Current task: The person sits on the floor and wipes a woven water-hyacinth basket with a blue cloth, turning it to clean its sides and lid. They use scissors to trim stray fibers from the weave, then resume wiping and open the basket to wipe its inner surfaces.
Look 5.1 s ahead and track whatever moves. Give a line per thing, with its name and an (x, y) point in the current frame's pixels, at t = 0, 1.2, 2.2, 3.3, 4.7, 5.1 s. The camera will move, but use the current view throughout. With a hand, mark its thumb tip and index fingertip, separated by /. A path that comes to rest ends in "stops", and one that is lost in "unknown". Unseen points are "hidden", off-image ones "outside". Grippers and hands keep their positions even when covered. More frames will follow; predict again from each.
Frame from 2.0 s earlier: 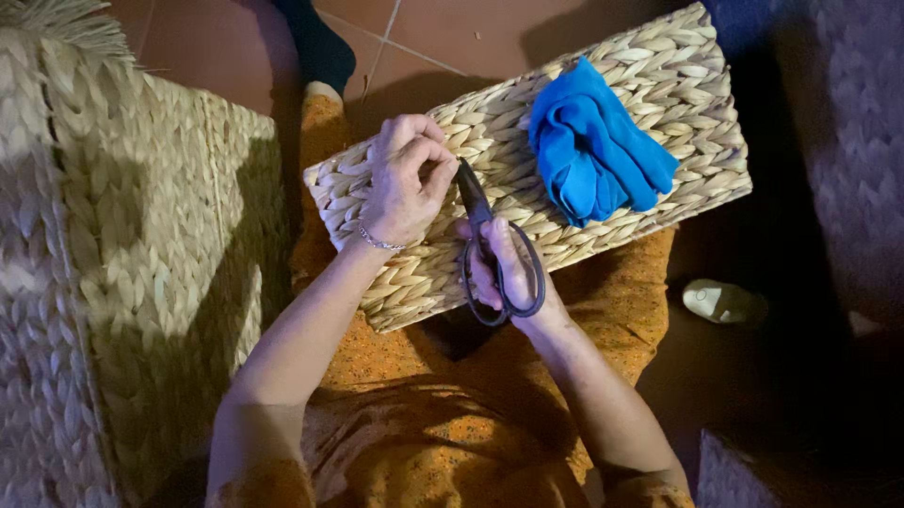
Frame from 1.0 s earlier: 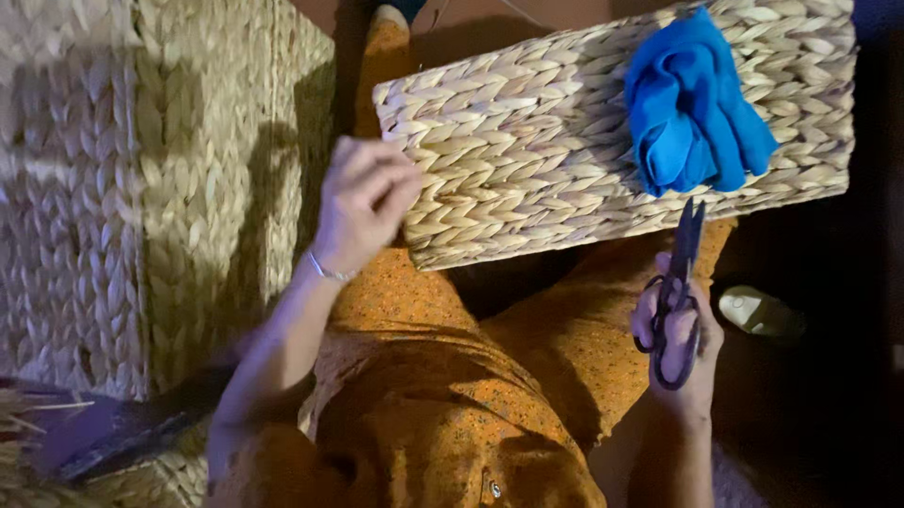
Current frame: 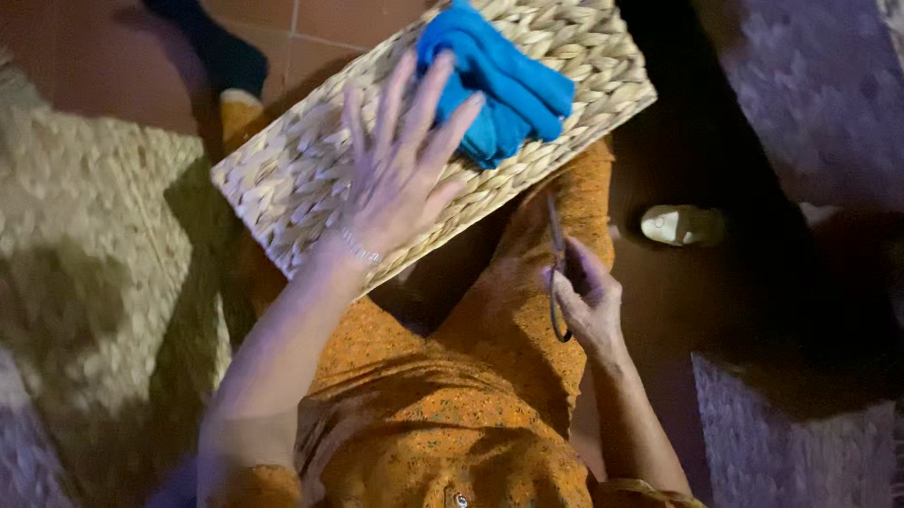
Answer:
rectangular woven water-hyacinth basket: (435, 137) (435, 137) (420, 150) (424, 138) (435, 133) (435, 131)
blue cloth: (490, 83) (363, 174) stops
black metal scissors: (559, 265) (619, 210) (611, 78) (613, 69) (578, 134) (579, 139)
left hand: (460, 190)/(476, 106) (521, 43)/(534, 22) (522, 17)/outside (525, 34)/outside (490, 65)/(490, 58) (487, 99)/(494, 91)
right hand: (550, 272)/(564, 240) (596, 221)/(640, 179) (590, 110)/(624, 45) (591, 96)/(624, 30) (562, 166)/(581, 94) (566, 171)/(583, 106)

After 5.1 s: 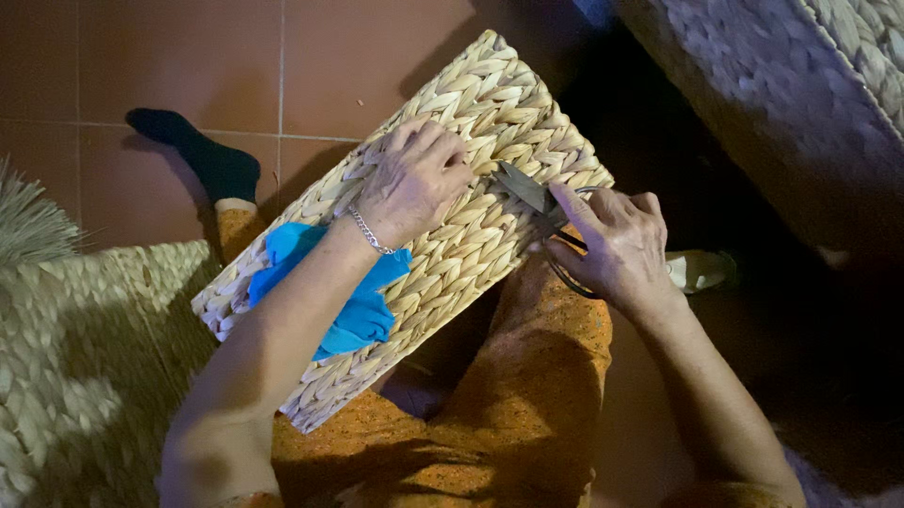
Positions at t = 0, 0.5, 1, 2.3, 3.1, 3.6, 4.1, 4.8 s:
blue cloth: (332, 286) (332, 286) (310, 315) (283, 325) stops
black metal scissors: (557, 216) (589, 214) (557, 242) (529, 260) (493, 247) (577, 264) (577, 296) (524, 297)
left hand: (457, 187)/(462, 181) (403, 254)/(402, 183) (340, 354)/(334, 279) (434, 203)/(429, 196) (421, 212)/(438, 190) (289, 162)/(284, 113) (437, 262)/(453, 250) (443, 254)/(444, 248)
right hand: (549, 246)/(554, 185) (576, 238)/(593, 185) (553, 259)/(567, 208) (535, 274)/(536, 225) (501, 264)/(491, 211) (563, 281)/(592, 221) (577, 311)/(587, 260) (534, 317)/(529, 263)

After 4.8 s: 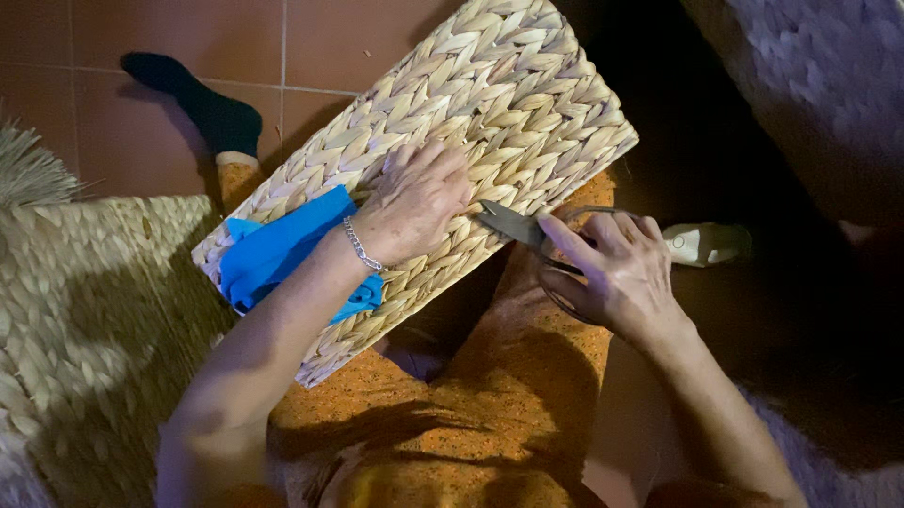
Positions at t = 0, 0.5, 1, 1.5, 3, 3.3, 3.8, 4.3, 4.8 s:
rectangular woven water-hyacinth basket: (417, 183) (417, 185) (403, 190) (403, 190) (403, 190) (403, 190) (403, 190) (415, 153) (414, 154)
blue cloth: (297, 257) (297, 257) (297, 257) (297, 257) (443, 228) (356, 273) (481, 130) (334, 171) (549, 53)
black metal scissors: (545, 243) (528, 238) (518, 238) (625, 236) outside outside outside stops
left hand: (457, 208)/(458, 202) (451, 206)/(456, 206) (418, 184)/(420, 176) (421, 260)/(409, 195) (415, 256)/(421, 194) (357, 293)/(347, 242) (493, 172)/(461, 104) (281, 241)/(263, 220) (306, 238)/(288, 220)
right hand: (547, 276)/(546, 218) (531, 270)/(517, 213) (516, 276)/(510, 212) (604, 248)/(633, 195) outside outside (499, 176)/(538, 101) (420, 193)/(371, 153) (581, 92)/(567, 43)

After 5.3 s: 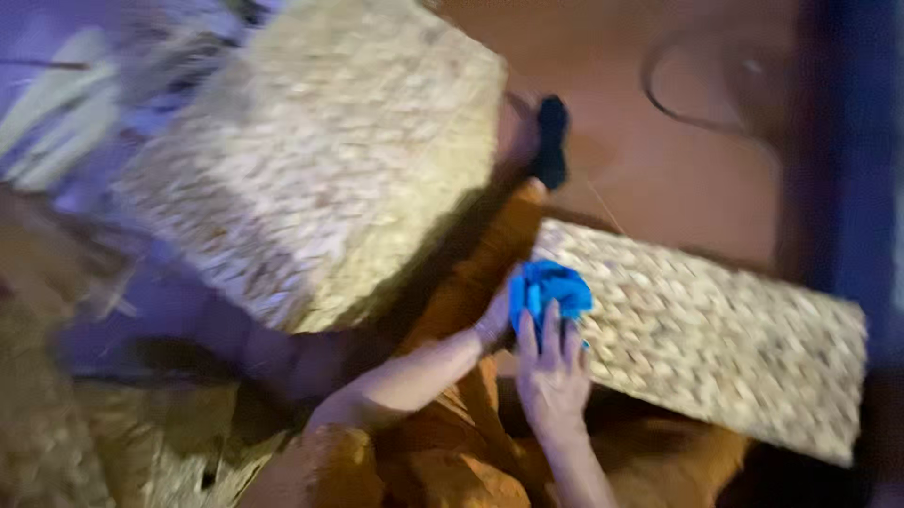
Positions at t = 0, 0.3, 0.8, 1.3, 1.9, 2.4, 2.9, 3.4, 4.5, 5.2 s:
rectangular woven water-hyacinth basket: (692, 336) (682, 320) (688, 327) (659, 361) (636, 353) (633, 349) (620, 334) (684, 402) (688, 398) (663, 382)
blue cloth: (548, 298) (765, 315) (576, 268) (846, 444) (659, 397) (555, 380) outside (692, 486) (655, 465) (624, 323)
left hand: (530, 264)/(563, 264) (543, 271)/(534, 257) (541, 268)/(557, 270) (513, 305)/(515, 284) (484, 297)/(502, 295) (479, 293)/(508, 303) (481, 290)/(468, 268) (667, 470)/(694, 452) (688, 462)/(698, 458) (629, 334)/(636, 298)
right hand: (546, 352)/(536, 313) (766, 339)/(785, 300) (561, 309)/(565, 275) (812, 452)/(858, 439) (687, 452)/(686, 420) (533, 427)/(539, 402) outside (685, 503)/(681, 480) (654, 482)/(653, 465) (672, 479)/(678, 474)

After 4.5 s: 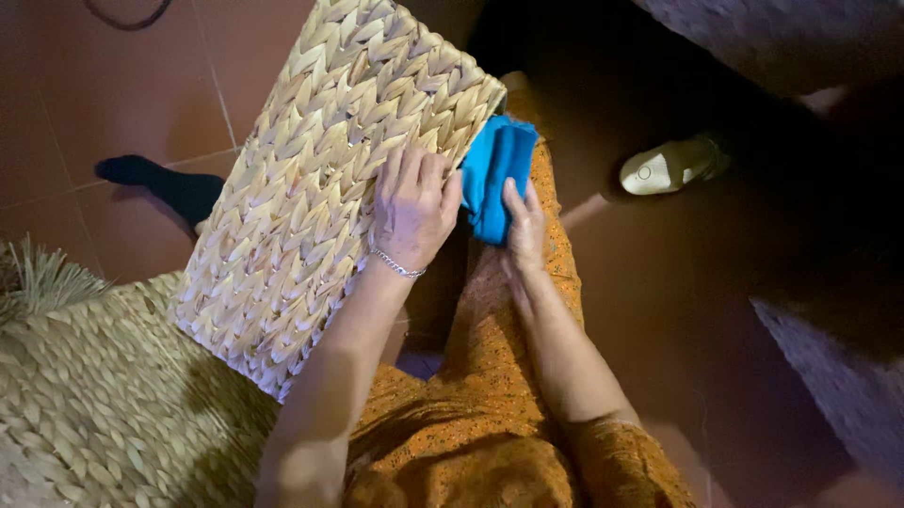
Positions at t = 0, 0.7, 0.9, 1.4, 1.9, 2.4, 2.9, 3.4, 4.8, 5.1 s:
blue cloth: (497, 175) (278, 198) (275, 205) (280, 207) (279, 208) (276, 210) (280, 208) (286, 209) (320, 185) (318, 188)
left hand: (456, 173)/(447, 166) (270, 212)/(231, 188) (266, 214)/(225, 189) (275, 214)/(241, 192) (274, 220)/(240, 192) (270, 224)/(237, 197) (274, 222)/(240, 196) (283, 218)/(248, 199) (310, 212)/(277, 189) (310, 212)/(273, 188)
right hand: (513, 183)/(510, 167) (466, 201)/(465, 190) (469, 195)/(466, 184) (452, 201)/(458, 192) (465, 188)/(460, 181) (458, 185)/(461, 181) (464, 192)/(464, 183) (457, 177)/(455, 172) (474, 166)/(477, 160) (471, 165)/(472, 161)

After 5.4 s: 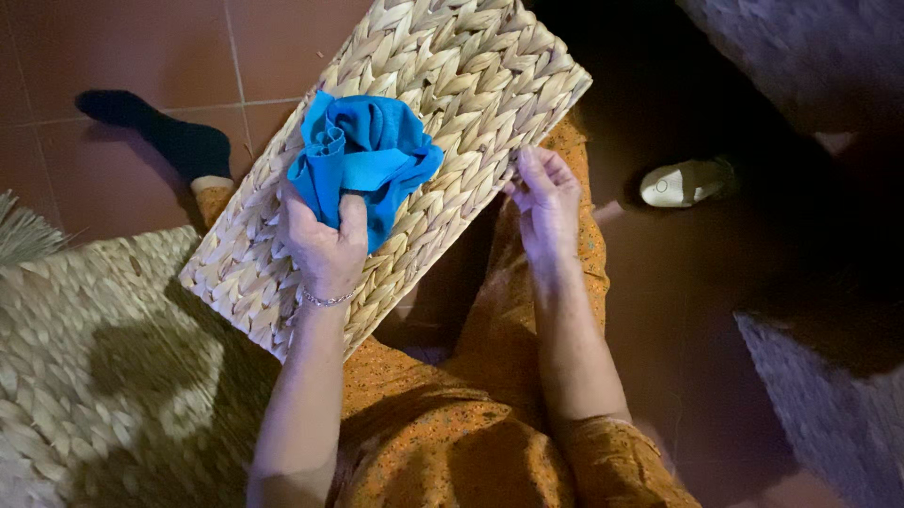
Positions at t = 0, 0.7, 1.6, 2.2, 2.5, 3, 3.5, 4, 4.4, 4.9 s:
rectangular woven water-hyacinth basket: (387, 168) (387, 167) (384, 167) (383, 161) (382, 162) (378, 161) (377, 161) (381, 157) (381, 152) (397, 135)
blue cloth: (362, 164) (362, 162) (357, 162) (359, 161) (357, 162) (357, 160) (356, 159) (345, 158) (321, 180) (485, 3)
left hand: (351, 192)/(316, 160) (349, 188)/(315, 156) (343, 191)/(310, 161) (344, 187)/(309, 152) (346, 189)/(310, 157) (343, 186)/(308, 155) (344, 184)/(307, 151) (313, 162)/(295, 139) (292, 243)/(349, 260) (277, 271)/(252, 256)
right hand: (525, 153)/(525, 161) (528, 150)/(544, 139) (519, 152)/(521, 125) (525, 147)/(535, 133) (525, 146)/(535, 123) (521, 146)/(525, 143) (525, 138)/(516, 142) (524, 163)/(534, 141) (303, 259)/(288, 179) (495, 57)/(464, 7)

